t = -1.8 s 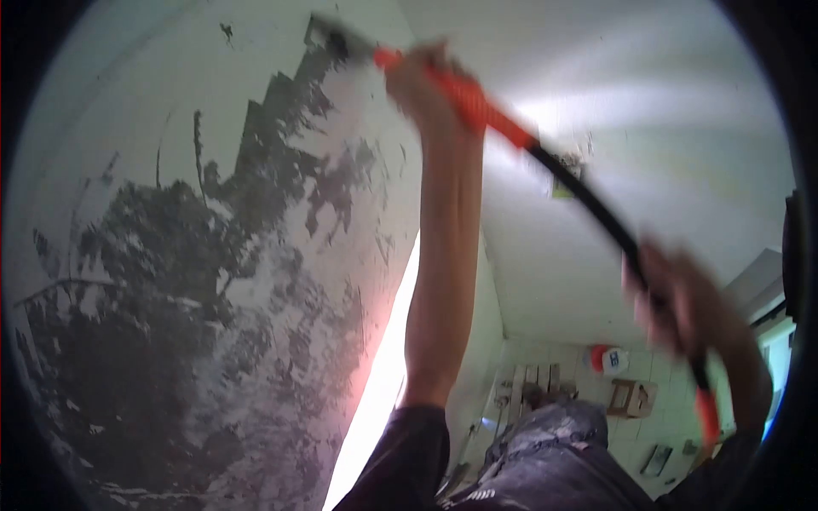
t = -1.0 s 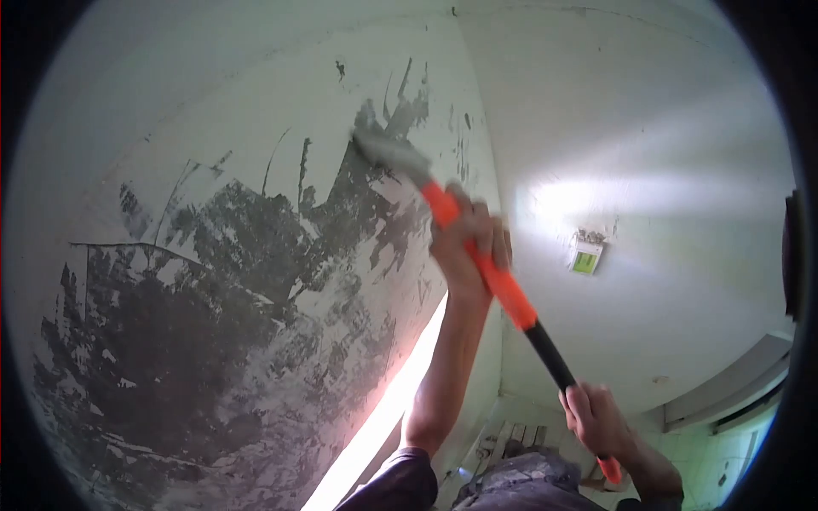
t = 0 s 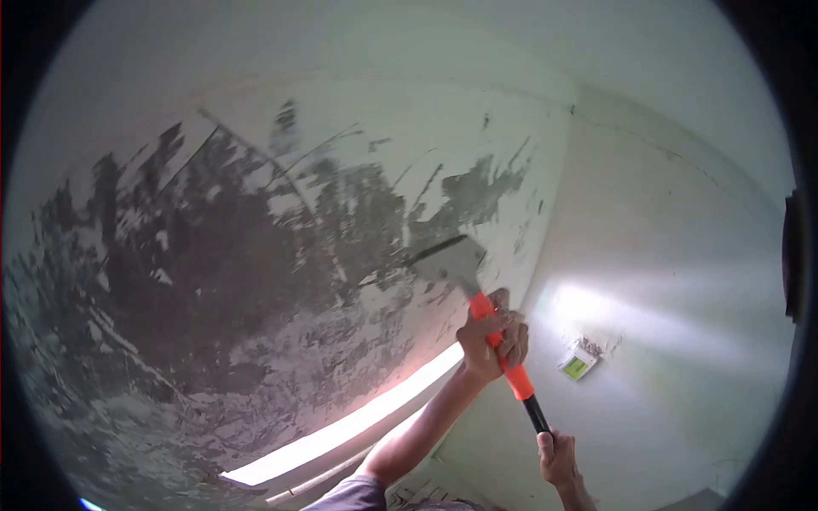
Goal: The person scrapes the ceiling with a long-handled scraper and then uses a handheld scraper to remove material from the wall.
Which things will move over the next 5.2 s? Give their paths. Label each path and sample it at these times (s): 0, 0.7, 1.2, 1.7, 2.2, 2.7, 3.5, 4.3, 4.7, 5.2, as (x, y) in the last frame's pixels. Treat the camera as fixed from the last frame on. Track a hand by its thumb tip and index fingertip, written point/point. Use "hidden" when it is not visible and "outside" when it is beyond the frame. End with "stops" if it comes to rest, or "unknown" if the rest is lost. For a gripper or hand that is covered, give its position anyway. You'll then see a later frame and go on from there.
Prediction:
orange and black long-handled scraper: (516, 377) (530, 370) (522, 385) (542, 343) (513, 380) (513, 397) (542, 343) (561, 322) (547, 342) (576, 283)
left hand: (511, 305)/(508, 303) (508, 294)/(505, 295) (501, 287)/(493, 299) (510, 256)/(501, 260) (481, 276)/(478, 283) (489, 284)/(482, 294) (513, 225)/(501, 246) (542, 226)/(530, 235) (536, 248)/(525, 256) (555, 190)/(544, 201)
right hand: (547, 425)/(549, 437) (556, 429)/(559, 432) (548, 441)/(550, 448) (567, 428)/(563, 444) (542, 447)/(542, 464) (549, 457)/(549, 483) (571, 434)/(566, 471) (588, 406)/(582, 448) (569, 414)/(567, 447) (600, 363)/(594, 402)

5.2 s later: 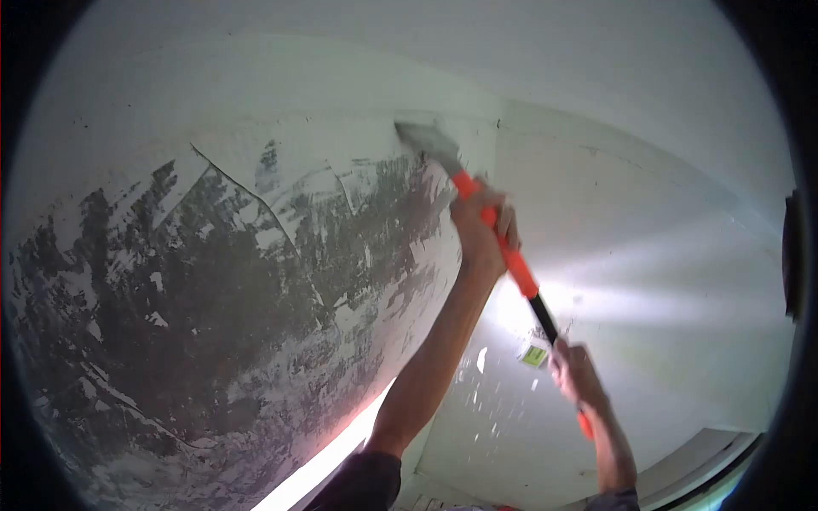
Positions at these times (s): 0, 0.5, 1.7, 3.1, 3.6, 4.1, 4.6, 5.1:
orange and black long-handled scraper: (521, 275) (519, 298) (512, 277) (465, 394) (485, 338) (501, 345) stops
left hand: (492, 199)/(484, 210) (486, 224)/(482, 233) (476, 202)/(466, 213) (445, 315)/(448, 330) (471, 242)/(462, 262) (478, 258)/(464, 278) (486, 254)/(471, 270) (470, 250)/(458, 271)
right hand: (558, 339)/(561, 374) (549, 366)/(567, 382) (560, 337)/(572, 363) (495, 456)/(490, 464) (512, 410)/(513, 422) (532, 405)/(544, 429) (527, 400)/(543, 432) (525, 403)/(539, 435)

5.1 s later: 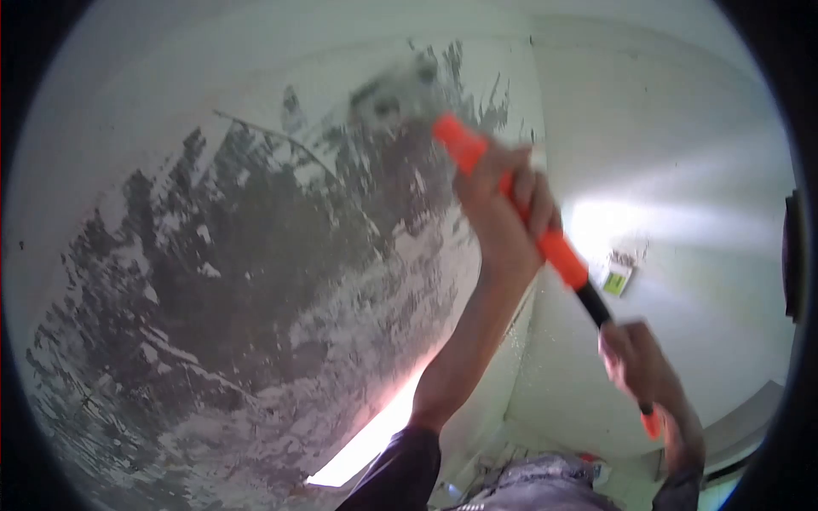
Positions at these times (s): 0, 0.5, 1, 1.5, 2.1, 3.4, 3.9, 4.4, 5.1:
orange and black long-handled scraper: (561, 258) (553, 273) (531, 303) (529, 331) (514, 347) (467, 424) (507, 406) (525, 348) (548, 327)
left hand: (513, 150)/(505, 174) (501, 175)/(486, 195) (481, 185)/(469, 202) (474, 209)/(462, 222) (437, 221)/(433, 239) (442, 373)/(436, 376) (505, 383)/(502, 372) (522, 366)/(519, 347) (503, 251)/(525, 259)
right hand: (602, 327)/(617, 367) (597, 348)/(615, 391) (582, 366)/(597, 411) (587, 396)/(597, 442) (563, 436)/(577, 476) (505, 465)/(508, 473) (545, 440)/(545, 445) (561, 409)/(556, 421) (575, 381)/(578, 402)

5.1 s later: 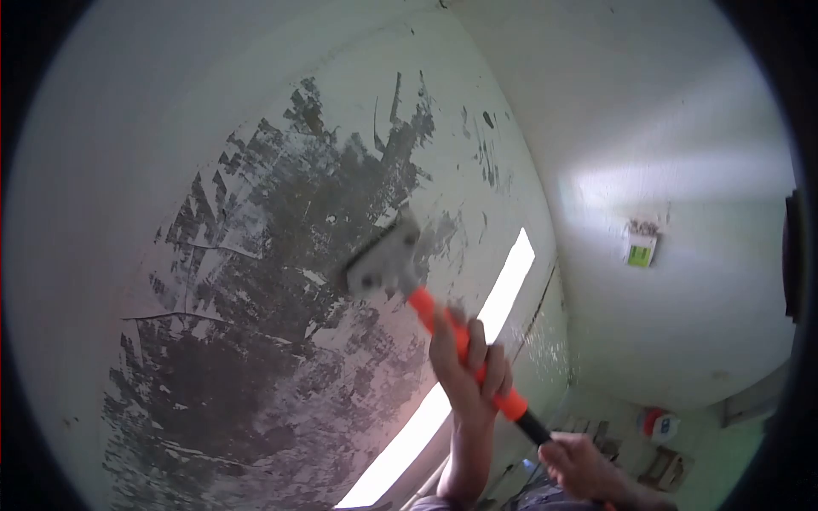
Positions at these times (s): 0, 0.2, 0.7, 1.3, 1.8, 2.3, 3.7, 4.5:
orange and black long-handled scraper: (501, 395) (504, 386) (502, 383) (516, 364) (527, 371) (543, 378) (543, 369) (539, 370)
left hand: (432, 321)/(464, 323) (431, 323)/(464, 330) (420, 309)/(458, 312) (461, 283)/(488, 297) (473, 293)/(498, 306) (490, 307)/(516, 317) (483, 301)/(510, 313) (464, 313)/(499, 318)
right hand: (544, 443)/(555, 458) (542, 446)/(546, 468) (542, 438)/(552, 451) (549, 417)/(555, 443) (560, 417)/(570, 447) (580, 412)/(587, 443) (578, 394)/(589, 423) (580, 391)/(594, 415)

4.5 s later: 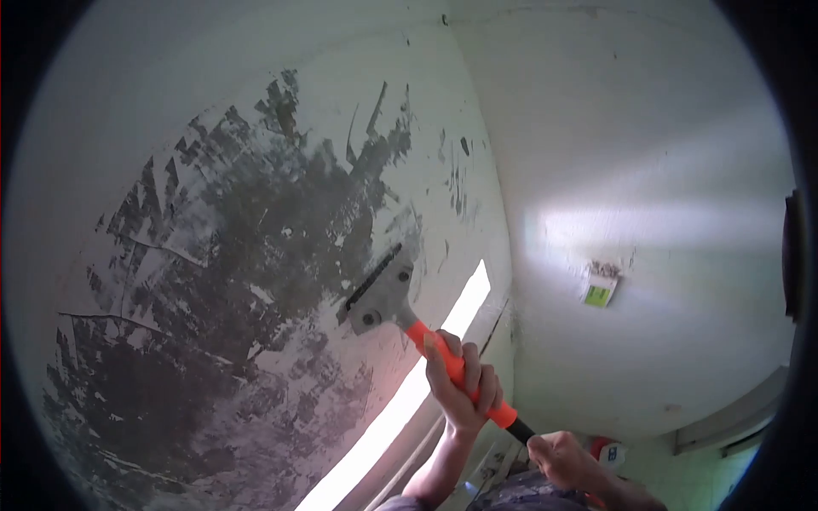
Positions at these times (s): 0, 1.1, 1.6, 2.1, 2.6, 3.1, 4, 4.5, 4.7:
orange and black long-handled scraper: (495, 408) (497, 389) (515, 418) (549, 438) (557, 465) (511, 454) (555, 482) (540, 486) (538, 483)
left hand: (421, 346)/(457, 354) (419, 312)/(462, 316) (487, 420)/(484, 419) (480, 466)/(472, 476) outside (451, 503)/(446, 503) outside outside outside
right hand: (534, 428)/(548, 450) (533, 410)/(544, 442) (554, 441)/(567, 453) (579, 454)/(587, 459) (566, 465)/(576, 460) (528, 461)/(533, 456) (577, 490)/(589, 492) (557, 498)/(567, 502) (557, 496)/(568, 499)

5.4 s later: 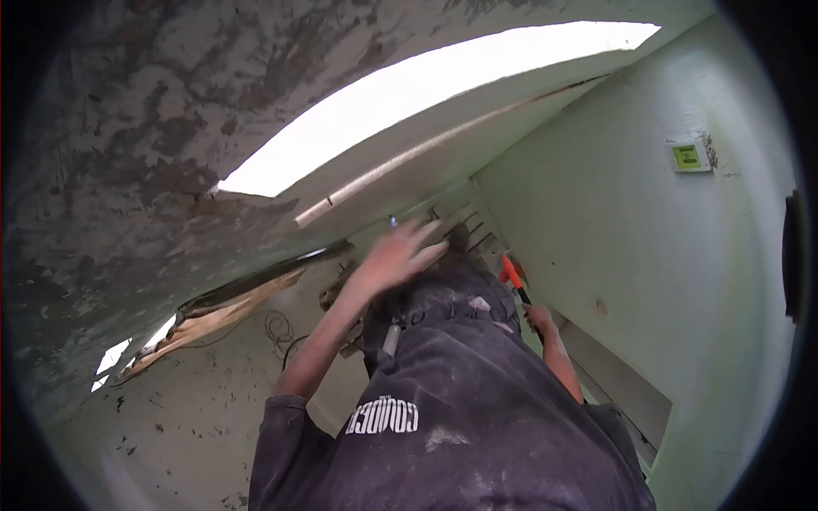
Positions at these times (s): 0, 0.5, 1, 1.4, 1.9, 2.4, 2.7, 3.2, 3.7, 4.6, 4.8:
orange and black long-handled scraper: (515, 278) (513, 272) (521, 275) (527, 288) (520, 263) (513, 263) (508, 250) (619, 183) (655, 126) (629, 132) (627, 142)
left hand: (441, 250)/(436, 225) (523, 366)/(546, 334) (454, 310)/(444, 279) (570, 326)/(585, 301) (687, 505)/(695, 488) outside (659, 452)/(698, 427) (613, 190)/(604, 175) (705, 98)/(692, 114) (689, 104)/(681, 109) (688, 107)/(679, 113)
right hand: (523, 304)/(526, 316) (525, 303)/(531, 311) (526, 296)/(529, 308) (520, 296)/(524, 305) (531, 286)/(532, 286) (528, 281)/(533, 286) (527, 269)/(528, 275) (615, 244)/(600, 255) (610, 244)/(605, 258) (597, 275)/(605, 284) (600, 278)/(605, 288)

